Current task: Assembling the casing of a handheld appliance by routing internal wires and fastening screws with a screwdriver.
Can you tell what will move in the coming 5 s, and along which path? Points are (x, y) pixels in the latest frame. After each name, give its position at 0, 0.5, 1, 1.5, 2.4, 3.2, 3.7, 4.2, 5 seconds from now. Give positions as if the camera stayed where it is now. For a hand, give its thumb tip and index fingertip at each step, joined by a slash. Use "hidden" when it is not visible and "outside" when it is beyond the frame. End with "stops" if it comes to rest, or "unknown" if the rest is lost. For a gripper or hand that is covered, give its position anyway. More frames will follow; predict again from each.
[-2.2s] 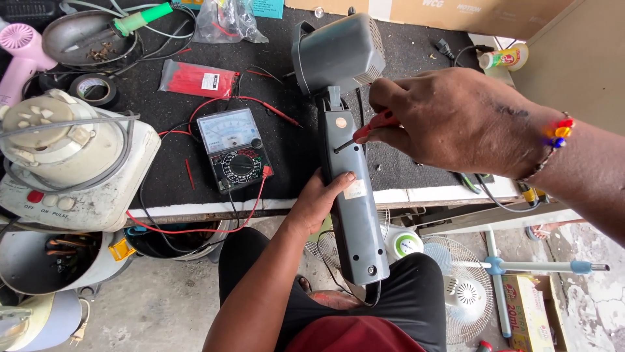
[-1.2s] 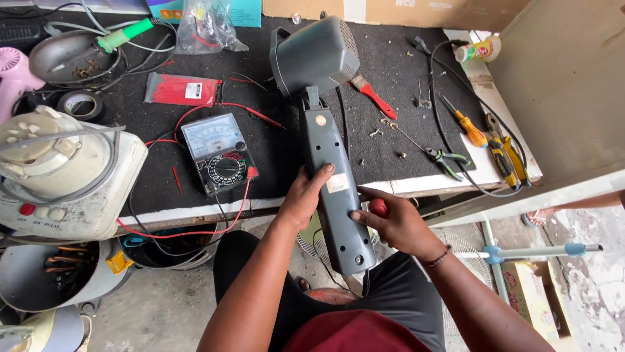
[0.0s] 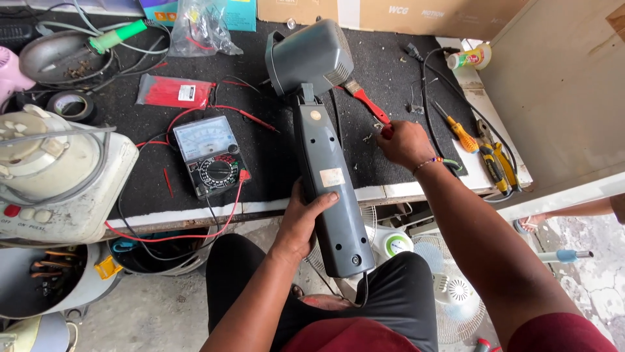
red-handled screwdriver: (387, 131) (414, 189) (370, 253) (347, 257) (449, 258) (417, 266) (412, 275) (405, 268) (403, 263)
left hand: (344, 193)/(320, 173) (338, 219)/(324, 202) (331, 216)/(316, 204) (331, 220)/(322, 206) (341, 236)/(326, 207) (342, 244)/(329, 210) (342, 244)/(329, 210) (341, 240)/(329, 209) (341, 237)/(330, 209)
right hand: (378, 140)/(386, 137) (387, 200)/(391, 193) (352, 259)/(350, 247) (350, 258)/(353, 253) (479, 264)/(473, 216) (441, 278)/(459, 257) (430, 294)/(450, 275) (417, 285)/(438, 263) (417, 275)/(435, 253)

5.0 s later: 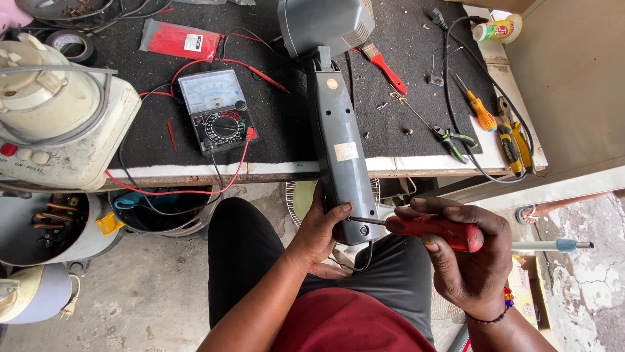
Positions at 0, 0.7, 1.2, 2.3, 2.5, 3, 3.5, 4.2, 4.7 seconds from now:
red-handled screwdriver: (418, 228) (402, 227) (405, 230) (403, 222) (406, 219) (407, 218) (404, 223) (408, 230) (454, 93)
right hand: (432, 241)/(454, 219) (403, 250)/(419, 209) (404, 256)/(422, 210) (400, 246)/(420, 200) (410, 245)/(426, 193) (403, 238)/(426, 192) (406, 252)/(417, 197) (415, 260)/(426, 218) (429, 95)/(428, 92)

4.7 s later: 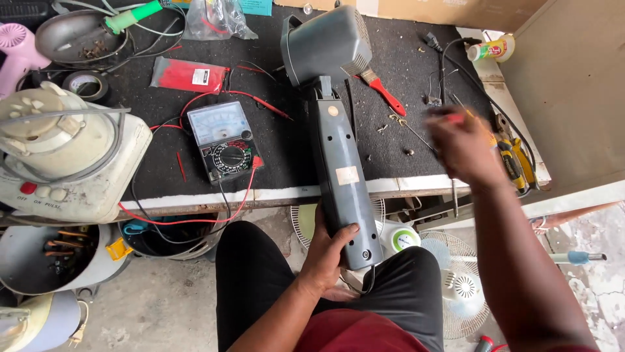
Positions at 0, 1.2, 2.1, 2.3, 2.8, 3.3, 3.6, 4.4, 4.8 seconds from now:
red-handled screwdriver: (450, 118) (359, 137) (353, 134) (354, 134) (438, 111) (427, 109) (424, 108) (398, 109) (386, 107)
right hand: (426, 121)/(425, 117) (360, 135)/(354, 131) (358, 133)/(360, 135) (357, 132)/(359, 135) (426, 97)/(439, 70) (455, 83)/(470, 87) (450, 82)/(467, 84) (390, 104)/(423, 89) (375, 108)/(386, 77)

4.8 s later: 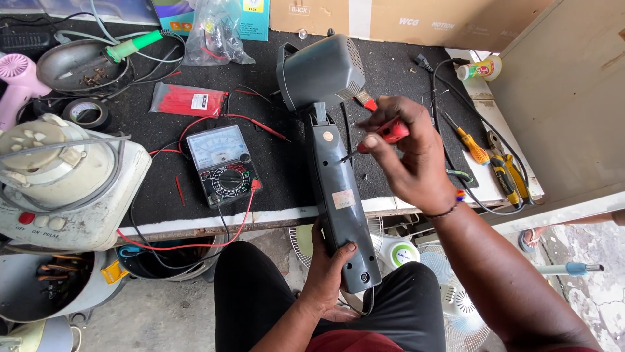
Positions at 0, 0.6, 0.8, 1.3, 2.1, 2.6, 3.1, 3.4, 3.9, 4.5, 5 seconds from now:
left hand: (351, 245)/(328, 214) (352, 244)/(331, 220) (352, 247)/(330, 224) (350, 247)/(331, 230) stops
right hand: (370, 139)/(380, 110) (375, 145)/(396, 104) (390, 134)/(402, 96) (382, 151)/(423, 118) (378, 149)/(416, 118) (381, 154)/(429, 133) (371, 155)/(414, 125) (369, 148)/(410, 122) (370, 145)/(411, 120) (370, 148)/(392, 114) (376, 135)/(405, 128)

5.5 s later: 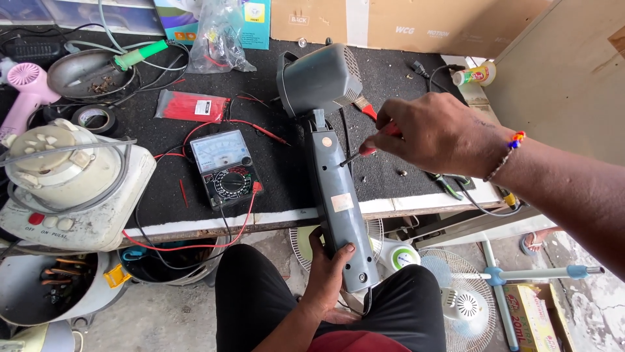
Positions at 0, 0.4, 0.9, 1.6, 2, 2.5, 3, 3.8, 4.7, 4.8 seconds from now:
red-handled screwdriver: (381, 137) (375, 143) (432, 119) (376, 146) (420, 203) (389, 268) (385, 272) (389, 273) (444, 244) (445, 244)
left hand: (348, 246)/(332, 230) (348, 246)/(332, 229) (354, 250)/(342, 234) (358, 252)/(344, 245) (355, 251)/(345, 244) (356, 252)/(349, 244) (352, 252)/(347, 245) (356, 250)/(347, 244) (358, 254)/(347, 250) (359, 254)/(348, 249)
right hand: (369, 143)/(389, 133) (374, 158)/(384, 140) (412, 131)/(410, 129) (376, 155)/(381, 148) (396, 216)/(395, 205) (375, 267)/(372, 259) (374, 265)/(370, 256) (375, 261)/(372, 256) (505, 214)/(461, 225) (507, 213)/(462, 225)

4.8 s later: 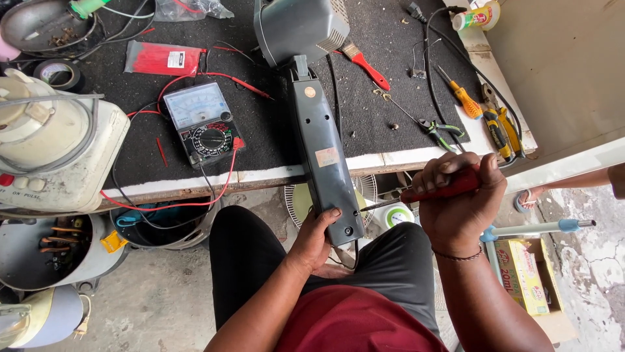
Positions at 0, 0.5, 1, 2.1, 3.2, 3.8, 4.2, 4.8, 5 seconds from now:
red-handled screwdriver: (430, 193) (425, 196) (414, 219) (398, 205) (405, 211) (393, 211) (392, 217) (400, 214) (390, 220)
right hand: (495, 156)/(448, 171) (492, 162)/(444, 176) (440, 219)/(394, 223) (395, 215)/(407, 172) (408, 226)/(436, 218) (429, 218)/(393, 204) (395, 231)/(415, 220) (399, 228)/(432, 212) (399, 240)/(385, 216)

